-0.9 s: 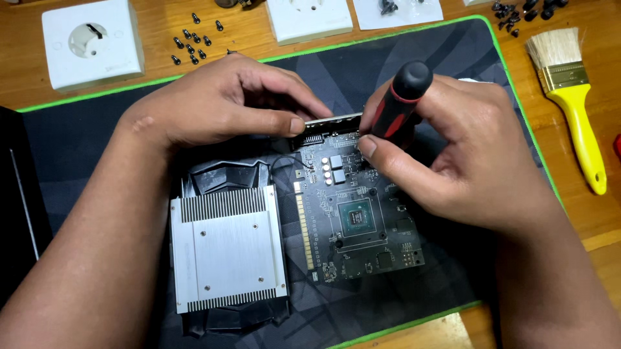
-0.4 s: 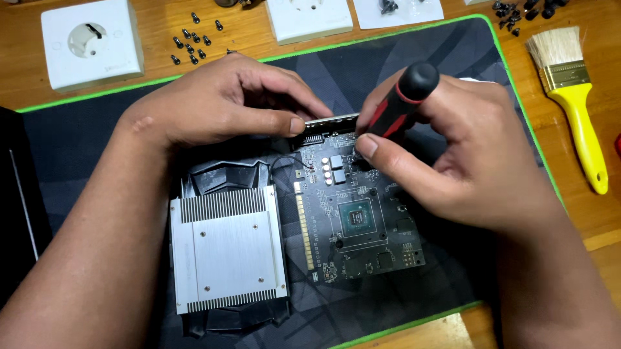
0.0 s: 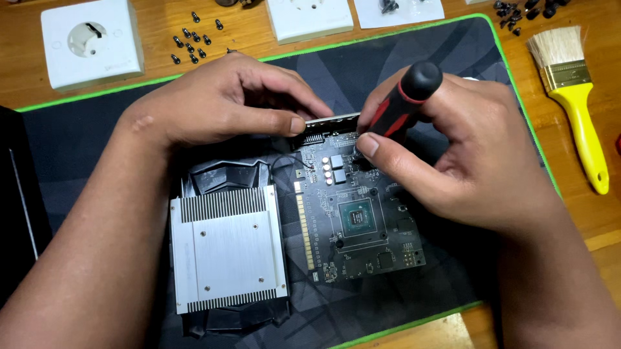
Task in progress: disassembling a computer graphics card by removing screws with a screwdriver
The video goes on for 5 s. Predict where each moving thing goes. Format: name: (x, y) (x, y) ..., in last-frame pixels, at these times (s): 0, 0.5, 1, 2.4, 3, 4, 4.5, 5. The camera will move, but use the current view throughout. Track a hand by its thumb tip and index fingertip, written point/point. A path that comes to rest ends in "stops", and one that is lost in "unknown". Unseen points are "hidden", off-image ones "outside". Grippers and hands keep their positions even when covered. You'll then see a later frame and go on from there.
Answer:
red and black screwdriver: (398, 109) (402, 104) (399, 109) (420, 112) (378, 145) (345, 183) (335, 245) (340, 245)
left hand: (304, 128)/(328, 118) (304, 128)/(328, 119) (304, 128)/(328, 119) (303, 128)/(327, 119) (304, 128)/(328, 118) (369, 213)/(356, 191) (357, 270)/(371, 232) (360, 276)/(376, 238)
right hand: (363, 135)/(377, 136) (368, 129)/(381, 125) (370, 132)/(378, 125) (374, 134)/(385, 132) (345, 168)/(350, 161) (336, 228)/(344, 199) (349, 277)/(323, 243) (354, 278)/(329, 235)

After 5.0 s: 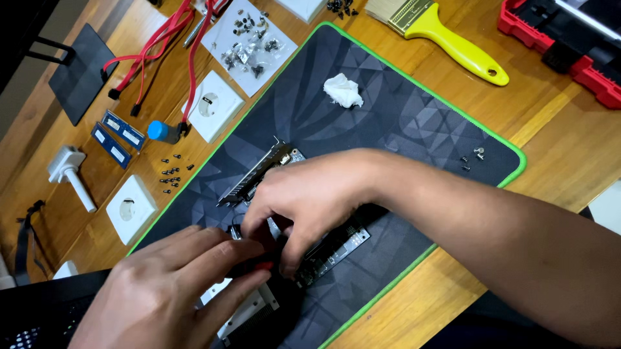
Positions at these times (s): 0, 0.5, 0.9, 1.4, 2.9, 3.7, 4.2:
red and black screwdriver: (258, 264) (261, 236) (269, 231) (270, 226) (272, 225) (182, 256) (262, 273)
left hand: (266, 279)/(264, 251) (268, 252)/(264, 222) (273, 248)/(269, 218) (272, 246)/(268, 212) (273, 237)/(266, 215) (128, 347)/(90, 324) outside
right hand: (290, 279)/(271, 256) (287, 262)/(278, 248) (294, 254)/(289, 240) (294, 254)/(290, 234) (302, 254)/(282, 230) (257, 231)/(232, 200) (280, 268)/(287, 247)

